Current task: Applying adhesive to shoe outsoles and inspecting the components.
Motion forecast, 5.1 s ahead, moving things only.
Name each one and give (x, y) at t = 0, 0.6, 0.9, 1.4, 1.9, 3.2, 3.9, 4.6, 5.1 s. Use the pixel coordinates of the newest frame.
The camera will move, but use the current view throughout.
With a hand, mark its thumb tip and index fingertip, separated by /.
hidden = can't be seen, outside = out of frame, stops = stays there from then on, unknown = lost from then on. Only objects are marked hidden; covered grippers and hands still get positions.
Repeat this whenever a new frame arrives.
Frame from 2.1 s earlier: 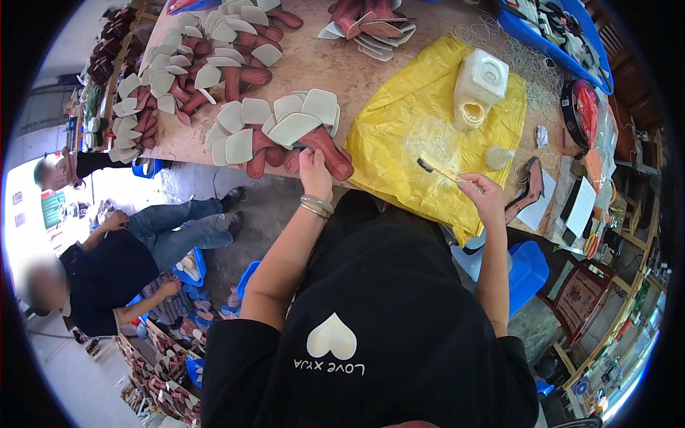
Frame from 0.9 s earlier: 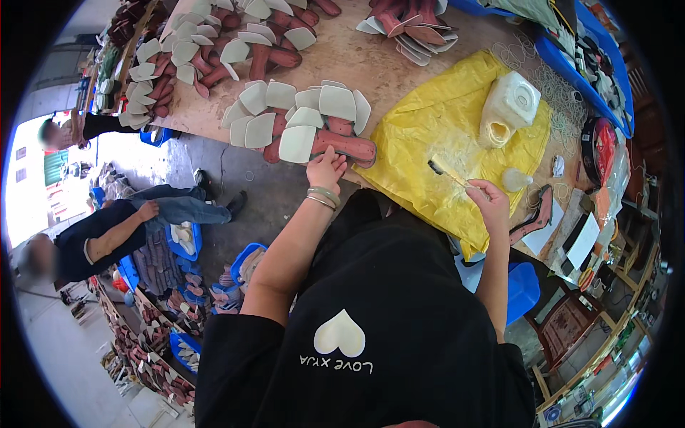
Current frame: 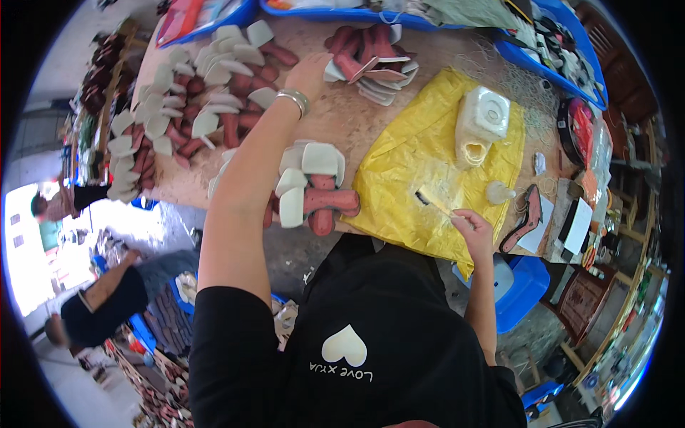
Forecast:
glue brush: (437, 205) (482, 169) (476, 157) (435, 201) (451, 188) (447, 202) (457, 207) (482, 221) (437, 235)
red sole with white toe pad: hidden (336, 58) (377, 146) (417, 204) (425, 215) (413, 177) (445, 233) (411, 229) (386, 216)
left hand: (320, 71)/(329, 54) (321, 70)/(314, 63) (376, 167)/(373, 166) (410, 217)/(415, 228) (413, 225)/(416, 234) (388, 201)/(376, 177) (404, 235)/(411, 209) (379, 240)/(378, 217) (381, 239)/(363, 221)
right hand: (455, 220)/(456, 214) (485, 185)/(489, 185) (482, 170)/(486, 171) (456, 215)/(460, 206) (466, 203)/(470, 195) (465, 219)/(468, 211) (486, 214)/(485, 200) (502, 235)/(505, 226) (451, 256)/(458, 247)

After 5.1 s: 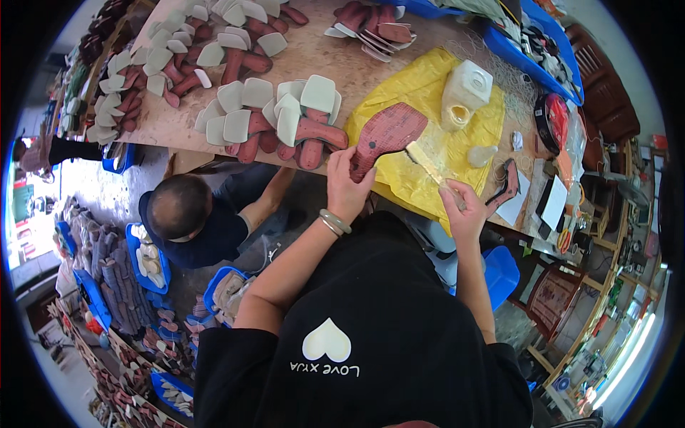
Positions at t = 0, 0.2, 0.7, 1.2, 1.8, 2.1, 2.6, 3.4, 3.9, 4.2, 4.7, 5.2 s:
glue brush: (428, 168) (420, 167) (478, 146) (489, 148) (485, 161) (453, 157) (467, 143) (459, 128) (461, 123) (467, 113) (477, 132) (478, 146)
red sole with white toe pad: (383, 136) (366, 121) (341, 64) (319, 66) (332, 67) stops
red sole with white toe pad: hidden hidden hidden hidden hidden hidden (434, 9) (513, 45) (477, 128) (478, 140) (474, 116) (482, 124)
left hand: (372, 171)/(356, 148) (362, 158)/(342, 142) (349, 85)/(345, 85) (322, 56)/(312, 48) (376, 26)/(383, 24) (372, 18)/(387, 16) (375, 18)/(380, 16) (423, 72)/(425, 69) (433, 157)/(435, 150) (434, 162)/(437, 160) (419, 152)/(400, 132) (411, 158)/(401, 130)
right hand: (443, 188)/(449, 182) (440, 189)/(443, 182) (487, 170)/(487, 164) (499, 171)/(500, 166) (493, 182)/(495, 179) (464, 175)/(466, 169) (469, 162)/(476, 159) (463, 147)/(467, 148) (473, 148)/(477, 141) (476, 141)/(479, 137) (487, 153)/(490, 149) (490, 169)/(492, 164)

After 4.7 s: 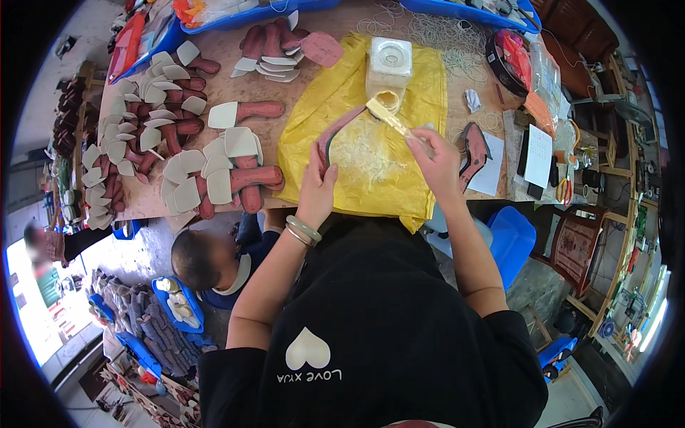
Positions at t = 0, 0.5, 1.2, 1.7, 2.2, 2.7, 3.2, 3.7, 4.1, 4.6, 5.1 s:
glue brush: (394, 121) (395, 138) (374, 134) (412, 145) (412, 155) (414, 152) (416, 158) (417, 165) (417, 148) (383, 109) (408, 102)
red sole with white toe pad: (332, 133) (334, 143) (361, 170) (291, 120) (251, 101) (233, 97) (245, 107) stops
red sole with white toe pad: (315, 47) (315, 47) (315, 47) (315, 47) (315, 47) (315, 47) (315, 47) (320, 50) (303, 18) (338, 87) (313, 161)
left hand: (336, 168)/(317, 152) (329, 177)/(305, 156) (335, 194)/(323, 165) (306, 156)/(286, 143) (272, 110)/(265, 110) (243, 101)/(220, 104) (251, 74)/(236, 67) (294, 61)/(312, 39) (293, 37)/(289, 25) (341, 98)/(353, 102) (313, 169)/(330, 170)
right hand: (413, 141)/(417, 133) (416, 160)/(420, 152) (411, 136)/(409, 125) (437, 156)/(437, 152) (435, 166)/(436, 161) (436, 166)/(436, 160) unknown

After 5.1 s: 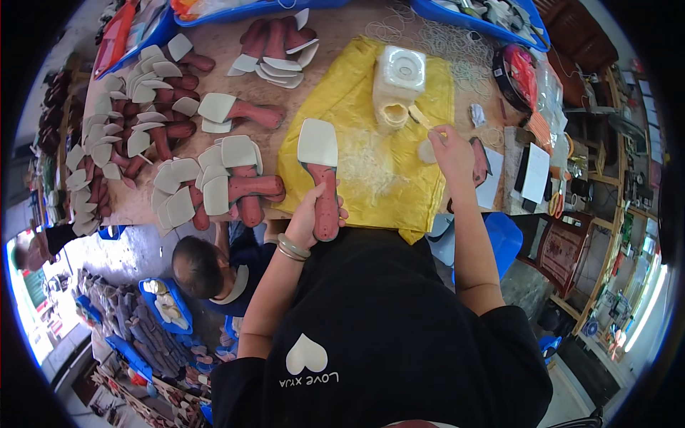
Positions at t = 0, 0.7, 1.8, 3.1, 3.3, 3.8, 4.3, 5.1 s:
glue brush: (421, 118) (403, 120) (373, 112) (395, 149) (373, 158) (398, 154) (383, 129) (404, 148)
red sole with white toe pad: (323, 177) (351, 175) (336, 181) (332, 166) (355, 185) (329, 156) (320, 144) (259, 136)
left hand: (322, 185)/(338, 185) (352, 187)/(361, 191) (335, 193)/(346, 194) (320, 196)/(303, 174) (333, 205)/(324, 178) (328, 193)/(308, 172) (326, 177)/(302, 163) (277, 152)/(276, 147)
right hand: (430, 133)/(436, 131) (414, 133)/(419, 132) (387, 138)/(387, 131) (415, 169)/(415, 160) (402, 164)/(398, 152) (422, 169)/(421, 162) (397, 157)/(397, 145) (424, 170)/(427, 158)

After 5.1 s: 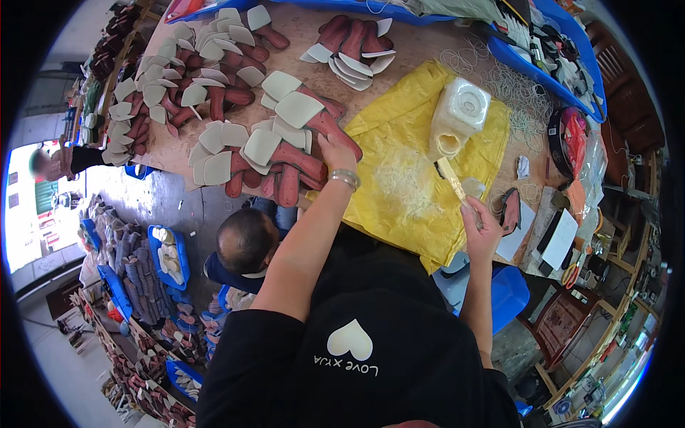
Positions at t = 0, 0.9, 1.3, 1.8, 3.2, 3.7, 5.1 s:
glue brush: (454, 182) (455, 189) (456, 191) (456, 194) (536, 199) (484, 158) (474, 144)
red sole with white toe pad: (320, 123) (330, 91) (323, 90) stops
translucent plastic cap: (472, 189) (472, 189) (472, 189) (472, 189) (472, 189) (472, 189) (514, 193)
left hand: (331, 144)/(332, 139) (335, 105)/(324, 94) (339, 65)/(325, 53) (376, 62)/(361, 75) (418, 237)/(420, 224) (394, 241)/(395, 229) (383, 253)/(384, 243)

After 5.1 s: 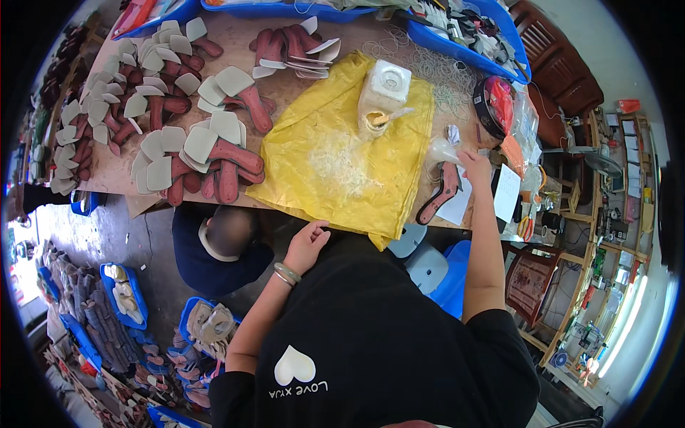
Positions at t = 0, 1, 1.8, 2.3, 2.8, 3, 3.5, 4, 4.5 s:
pointed red sole with black edging: (444, 192) (444, 192) (444, 192) (441, 188) (446, 226) (489, 323) (481, 425) outside outside
translucent plastic cap: (443, 150) (373, 120) (369, 114) (369, 114) hidden hidden hidden hidden hidden
left hand: (328, 235)/(327, 226) (328, 235)/(325, 226) (326, 260)/(334, 251) (398, 179)/(402, 159) (438, 225)/(427, 215) (471, 319)/(467, 314) (482, 400)/(471, 403) outside outside
right hand: (454, 153)/(456, 150) (381, 118)/(382, 115) (386, 281)/(391, 271) (373, 349)/(377, 345) (378, 378)/(376, 376) (420, 367)/(419, 363) (467, 418)/(470, 415) outside outside

